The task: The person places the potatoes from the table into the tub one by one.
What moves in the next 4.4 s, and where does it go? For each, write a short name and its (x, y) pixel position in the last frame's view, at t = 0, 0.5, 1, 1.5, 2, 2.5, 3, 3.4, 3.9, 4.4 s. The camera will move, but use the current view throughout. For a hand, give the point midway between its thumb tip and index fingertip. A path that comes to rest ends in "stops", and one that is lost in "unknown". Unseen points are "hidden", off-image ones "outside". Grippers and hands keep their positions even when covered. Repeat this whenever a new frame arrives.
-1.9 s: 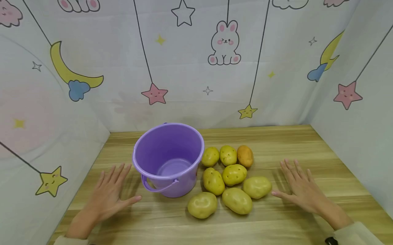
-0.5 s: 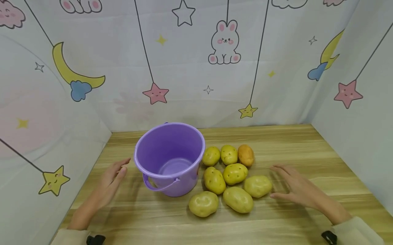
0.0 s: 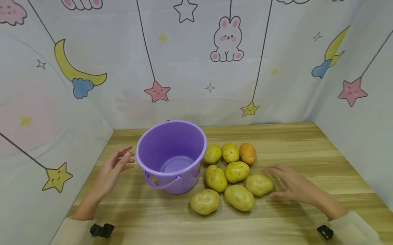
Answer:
smooth pale yellow potato: (260, 184) (260, 184) (259, 185) (259, 184) (260, 184) (265, 182) (265, 173) (261, 163) (255, 151) (245, 138)
left hand: (128, 150) (134, 146) (138, 146) stops
right hand: (261, 182) (257, 184) (252, 185) (251, 184) (252, 184) (256, 181) (257, 174) (253, 164) (247, 151) (237, 139)

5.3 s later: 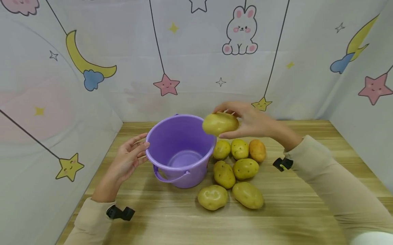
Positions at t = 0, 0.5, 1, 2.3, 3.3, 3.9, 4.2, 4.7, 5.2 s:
smooth pale yellow potato: (220, 125) (207, 129) (198, 133) (179, 162) stops
right hand: (213, 126) (200, 131) (191, 135) (191, 136) (201, 135) (210, 138) (216, 142) (224, 150) (233, 160)

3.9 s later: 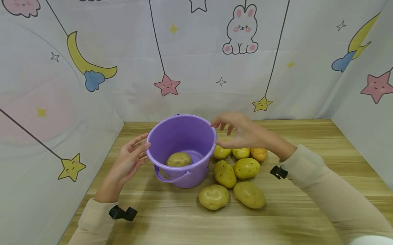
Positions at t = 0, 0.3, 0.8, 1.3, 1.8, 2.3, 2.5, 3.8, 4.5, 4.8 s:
right hand: (210, 136) (216, 140) (224, 148) (232, 158) (236, 168) (237, 179) (237, 182) (236, 194) (239, 194) (240, 191)

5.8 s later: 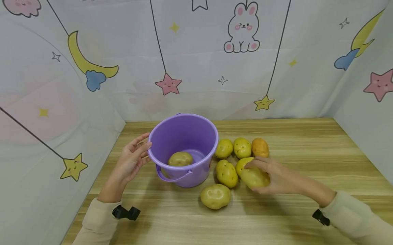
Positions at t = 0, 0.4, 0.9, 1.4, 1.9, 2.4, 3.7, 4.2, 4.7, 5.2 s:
long pale yellow potato: (255, 178) (256, 170) (253, 162) (246, 146) (238, 136) (229, 131) (206, 129) (200, 131) stops
right hand: (244, 177) (244, 170) (243, 160) (236, 145) (228, 136) (218, 131) (196, 130) (190, 132) stops

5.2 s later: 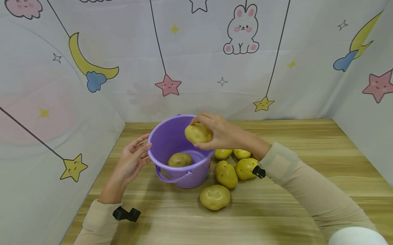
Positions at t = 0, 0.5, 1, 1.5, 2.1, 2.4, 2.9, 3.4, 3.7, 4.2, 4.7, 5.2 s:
long pale yellow potato: (199, 134) (199, 133) (183, 155) stops
right hand: (190, 136) (190, 135) (191, 135) (194, 137) (202, 139) (208, 142) (214, 150) (216, 164) (216, 176) (213, 189) (210, 194) (209, 196)

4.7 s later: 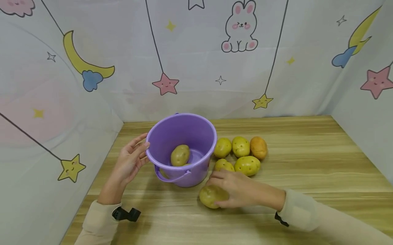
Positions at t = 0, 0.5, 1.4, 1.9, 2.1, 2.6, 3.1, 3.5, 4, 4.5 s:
rounded pale yellow potato: (214, 195) (214, 196) (212, 198) (211, 198) (211, 198) (212, 197) (217, 191) (222, 183) (228, 173) (232, 154)
right hand: (207, 194) (206, 195) (206, 198) (205, 198) (205, 199) (206, 198) (210, 191) (216, 184) (222, 173) (224, 154)

